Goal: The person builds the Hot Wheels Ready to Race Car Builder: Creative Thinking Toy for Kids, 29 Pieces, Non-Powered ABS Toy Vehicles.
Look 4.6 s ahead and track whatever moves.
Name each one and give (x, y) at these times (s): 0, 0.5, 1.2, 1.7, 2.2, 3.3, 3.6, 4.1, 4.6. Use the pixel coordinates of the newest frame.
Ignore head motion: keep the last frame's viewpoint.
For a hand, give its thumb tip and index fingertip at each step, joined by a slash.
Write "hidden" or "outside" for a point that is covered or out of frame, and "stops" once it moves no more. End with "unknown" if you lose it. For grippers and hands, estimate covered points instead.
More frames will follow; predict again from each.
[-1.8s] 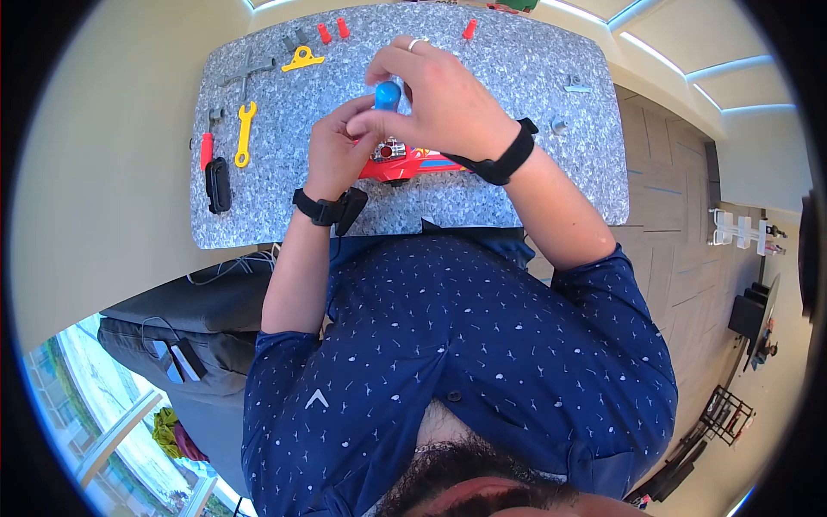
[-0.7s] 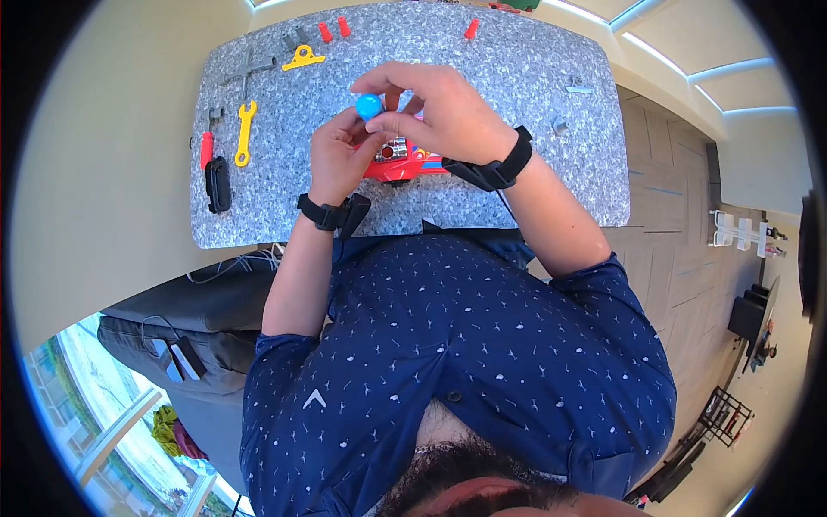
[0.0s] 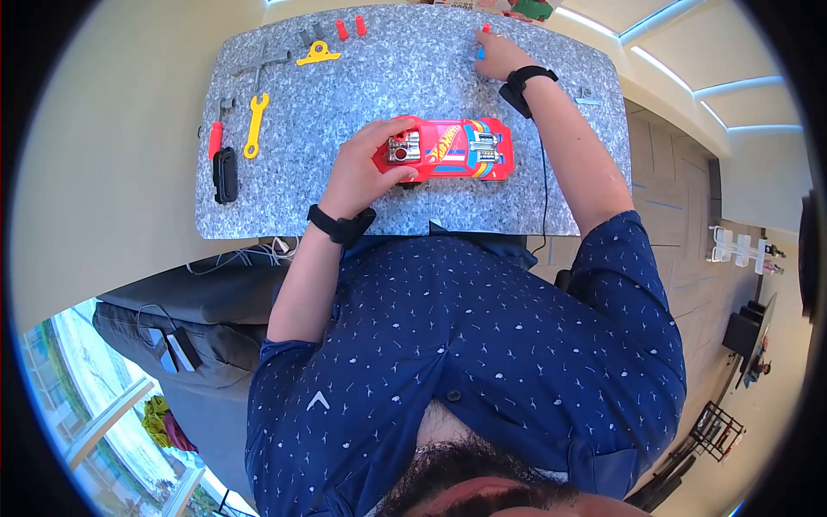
red toy car with yellow underside: (442, 150) (430, 158) (434, 155) (421, 163) (422, 161) (422, 164) (423, 166) (424, 166) (432, 154)
blue-handled screwdriver: (479, 54) (434, 138) (449, 107) (403, 123) (401, 124) (397, 132) (403, 127) (402, 127) (409, 136)
red plastic screw: (486, 28) (411, 142) hidden hidden hidden hidden hidden hidden hidden
left hand: (415, 175)/(415, 124) (407, 156)/(402, 116) (402, 160)/(407, 138) (400, 154)/(396, 137) (401, 154)/(401, 130) (396, 157)/(396, 126) (402, 156)/(395, 126) (408, 163)/(391, 150) (404, 165)/(403, 136)
right hand: (479, 60)/(473, 38) (411, 161)/(401, 151) (429, 106)/(424, 82) (396, 142)/(374, 113) (391, 160)/(383, 122) (389, 153)/(381, 127) (396, 146)/(386, 123) (392, 146)/(383, 123) (401, 147)/(390, 115)

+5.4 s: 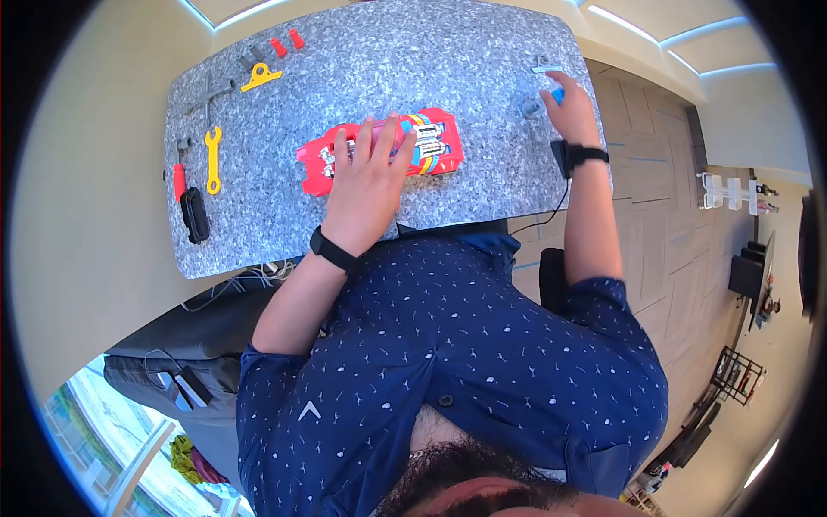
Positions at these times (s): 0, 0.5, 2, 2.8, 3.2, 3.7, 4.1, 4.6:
red toy car with yellow underside: (382, 150) (379, 148) (386, 178) (372, 173) (374, 173) (372, 175) (363, 168) (362, 171)
blue-handled screwdriver: (558, 96) (556, 67) (410, 93) (531, 130) (493, 118) (427, 126) (421, 147) (420, 112)
flat gray bumper plate with ring: (547, 66) (543, 67) (351, 130) (340, 115) (344, 118) (340, 119) (335, 112) (316, 106)
gray plastic screw: (530, 107) hidden hidden (534, 107) (450, 107) (372, 127) (364, 119) (338, 112)
left hand: (394, 180)/(413, 135) (388, 158)/(411, 124) (369, 142)/(374, 129) (349, 145)/(351, 123) (361, 144)/(366, 130) (371, 153)/(357, 131) (362, 147)/(343, 122) (340, 136)/(340, 123)
right hand: (543, 91)/(548, 74) (540, 72)/(548, 65) (367, 112)/(368, 86) (524, 128)/(527, 108) (448, 125)/(441, 100) (390, 132)/(396, 123) (384, 161)/(385, 146) (417, 123)/(426, 75)

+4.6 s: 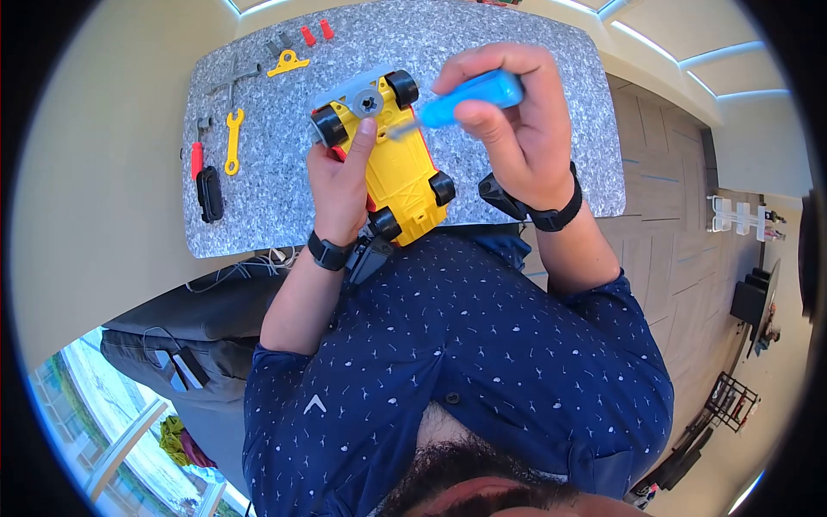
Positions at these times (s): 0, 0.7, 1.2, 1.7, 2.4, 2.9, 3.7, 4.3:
red toy car with yellow underside: (388, 162) (353, 133) (345, 108) (348, 105) (357, 111) (374, 103) (391, 102) (398, 92)
blue-handled screwdriver: (459, 103) (436, 110) (433, 123) (440, 120) (443, 136) (474, 127) (504, 117) (500, 121)
flat gray bumper plate with ring: (355, 89) (332, 83) (354, 87) (361, 88) (373, 99) hidden hidden hidden
gray plastic screw: (367, 102) (353, 96) (369, 98) (373, 99) (384, 108) hidden hidden hidden
left hand: (370, 124)/(369, 112) (361, 119)/(325, 98) (372, 122)/(323, 91) (373, 123)/(325, 87) (379, 129)/(331, 85) (362, 127)/(373, 73) (437, 115)/(452, 87) (451, 142)/(470, 108)
right hand: (456, 114)/(467, 70) (433, 117)/(452, 102) (430, 138)/(441, 128) (428, 131)/(436, 107) (428, 143)/(425, 142) (453, 137)/(456, 131) (500, 128)/(506, 113) (503, 119)/(518, 112)

